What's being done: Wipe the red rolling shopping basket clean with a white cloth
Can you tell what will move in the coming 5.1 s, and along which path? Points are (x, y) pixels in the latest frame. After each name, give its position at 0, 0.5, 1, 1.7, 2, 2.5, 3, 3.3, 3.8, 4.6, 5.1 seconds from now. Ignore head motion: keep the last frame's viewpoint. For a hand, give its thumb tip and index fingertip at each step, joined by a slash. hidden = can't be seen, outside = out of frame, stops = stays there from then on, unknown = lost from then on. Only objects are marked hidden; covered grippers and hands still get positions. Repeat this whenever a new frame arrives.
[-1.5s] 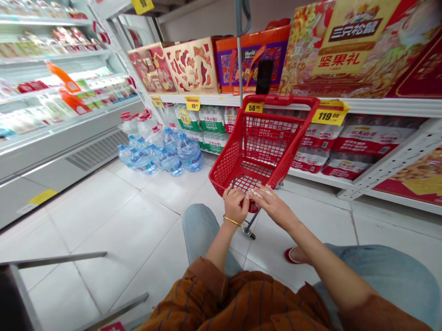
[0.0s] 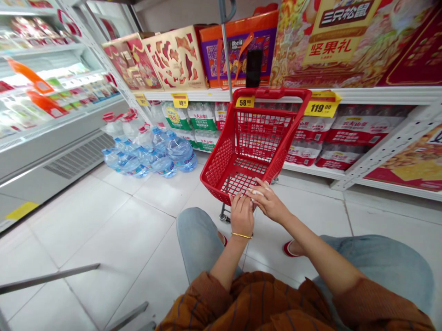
red rolling shopping basket: (250, 150) (249, 151) (249, 149) (255, 154) (259, 154) (264, 153) (268, 152) stops
white cloth: (253, 191) (257, 186) (256, 179) (251, 184) (247, 187) (241, 192) (240, 193) (237, 195) (249, 187) (242, 193) (257, 181)
left hand: (250, 204)/(251, 196) (249, 204)/(252, 197) (241, 204)/(244, 199) (231, 207)/(236, 203) (230, 205)/(235, 204) (230, 205)/(236, 204) (232, 205)/(237, 197) (232, 206)/(238, 195) (232, 205)/(238, 194) stops
right hand: (255, 201)/(247, 195) (256, 193)/(251, 190) (251, 183)/(248, 183) (247, 189)/(243, 185) unknown

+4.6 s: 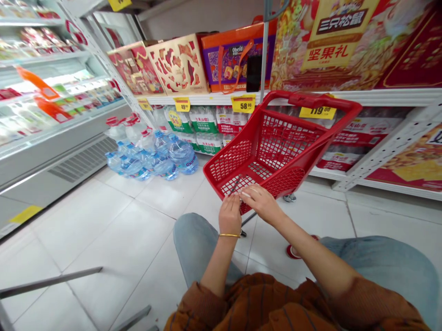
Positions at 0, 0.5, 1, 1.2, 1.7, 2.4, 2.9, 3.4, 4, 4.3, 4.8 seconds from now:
white cloth: (245, 194) (260, 182) (263, 181) (253, 188) (255, 186) (260, 179) (255, 183) (258, 184) (273, 177) (262, 182) (259, 184)
left hand: (237, 205)/(241, 195) (237, 203)/(240, 195) (237, 203)/(241, 192) (244, 200)/(246, 187) (246, 199)/(248, 187) (238, 199)/(242, 187) (246, 195)/(248, 182) (244, 199)/(248, 184) (248, 198)/(251, 184) (250, 198)/(251, 184) (246, 200)/(249, 185)
right hand: (245, 200)/(238, 197) (261, 188)/(253, 185) (262, 186)/(255, 183) (253, 194)/(245, 188) (257, 192)/(248, 187) (259, 184)/(254, 181) (252, 189)/(246, 184) (259, 190)/(250, 185) (272, 183)/(266, 178) (259, 188)/(253, 184) (261, 191)/(253, 185)

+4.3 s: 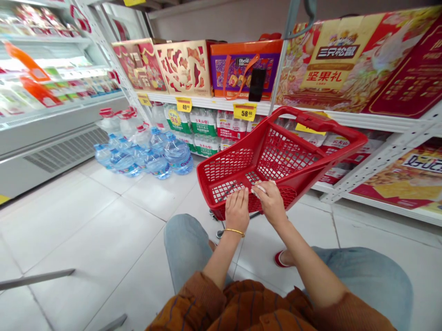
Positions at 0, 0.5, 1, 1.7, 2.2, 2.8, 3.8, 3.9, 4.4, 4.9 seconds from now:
red rolling shopping basket: (269, 165) (269, 165) (268, 165) (263, 164) (265, 164) (261, 161) (261, 160) (260, 159) (259, 163) (257, 164)
white cloth: (259, 188) (255, 189) (273, 180) (266, 185) (273, 182) (282, 173) (276, 174) (275, 174) (272, 177) (283, 172)
left hand: (246, 202)/(247, 189) (242, 204)/(245, 190) (244, 203)/(246, 189) (258, 200)/(258, 184) (254, 201)/(258, 186) (256, 200)/(256, 183) (253, 199)/(255, 183) (255, 199)/(255, 183) (269, 194)/(265, 178) (263, 196)/(266, 179)
right hand: (256, 193)/(250, 189) (257, 196)/(250, 190) (271, 186)/(268, 182) (263, 191)/(258, 184) (274, 187)/(266, 182) (279, 180)/(273, 175) (276, 180)/(269, 176) (275, 180)/(270, 176) (270, 184)/(265, 177) (284, 179)/(277, 174)

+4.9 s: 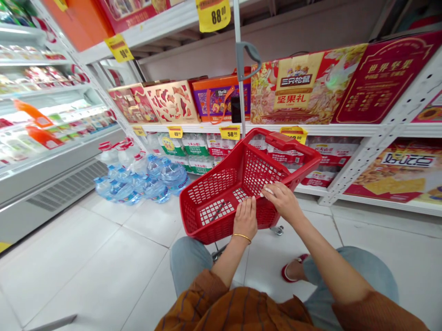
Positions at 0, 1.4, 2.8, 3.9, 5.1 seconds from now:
red rolling shopping basket: (244, 184) (243, 184) (244, 184) (247, 183) (257, 183)
white cloth: (267, 190) (275, 186) (287, 181) (266, 199) (272, 207)
left hand: (254, 214)/(253, 198) (252, 214)/(252, 198) (257, 205)/(262, 189) (250, 205)/(259, 193) (255, 206)/(262, 190)
right hand: (269, 196)/(262, 193) (275, 192)/(268, 188) (283, 191)/(283, 178) (261, 206)/(264, 196) (264, 210)/(277, 202)

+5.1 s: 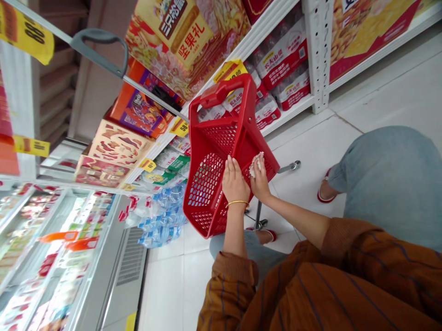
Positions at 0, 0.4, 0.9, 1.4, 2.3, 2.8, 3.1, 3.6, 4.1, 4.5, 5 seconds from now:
white cloth: (257, 164) (250, 170) (257, 169) (252, 163) (254, 167) (248, 159) (244, 158) (249, 160) (252, 160) (259, 164) (241, 164)
left hand: (241, 177)/(234, 159) (244, 174)/(237, 160) (243, 182)/(245, 167) (241, 184)/(245, 168) (238, 180)/(238, 165) (237, 176)/(238, 162) (239, 174)/(239, 160) (238, 176)/(238, 161) (238, 177)/(239, 163) (237, 181)/(238, 166) (234, 182)/(235, 168)
right hand: (254, 172)/(257, 156) (243, 184)/(247, 168) (256, 173)/(260, 161) (247, 173)/(246, 159) (255, 174)/(249, 169) (248, 166)/(244, 162) (241, 164)/(238, 155) (246, 167)/(241, 159) (247, 166)/(244, 158) (256, 168)/(253, 161) (237, 172)/(233, 162)

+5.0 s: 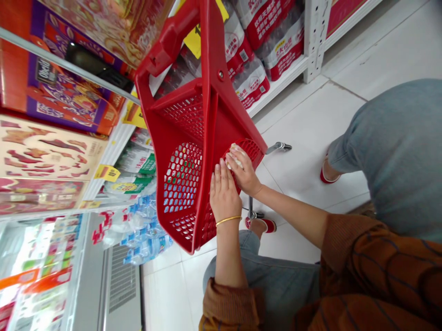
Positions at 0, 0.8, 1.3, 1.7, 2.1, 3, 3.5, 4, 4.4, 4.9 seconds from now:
white cloth: (235, 157) (246, 156) (253, 158) (247, 160) (231, 161) (245, 165) (237, 167) (234, 166) (240, 172) (246, 175)
left hand: (229, 184)/(227, 164) (229, 184)/(227, 163) (229, 188)/(225, 167) (228, 189)/(225, 168) (230, 188)/(226, 169) (230, 189)/(226, 169) (230, 188)/(225, 169) (229, 191)/(224, 171) (231, 194)/(227, 174) (230, 197)/(226, 177)
right hand: (230, 168)/(223, 155) (243, 166)/(237, 156) (251, 165)/(247, 155) (246, 169)/(241, 158) (226, 176)/(221, 163) (247, 174)/(237, 166) (241, 180)/(231, 172) (232, 178)/(223, 169) (242, 183)/(232, 176) (248, 184)/(239, 178)

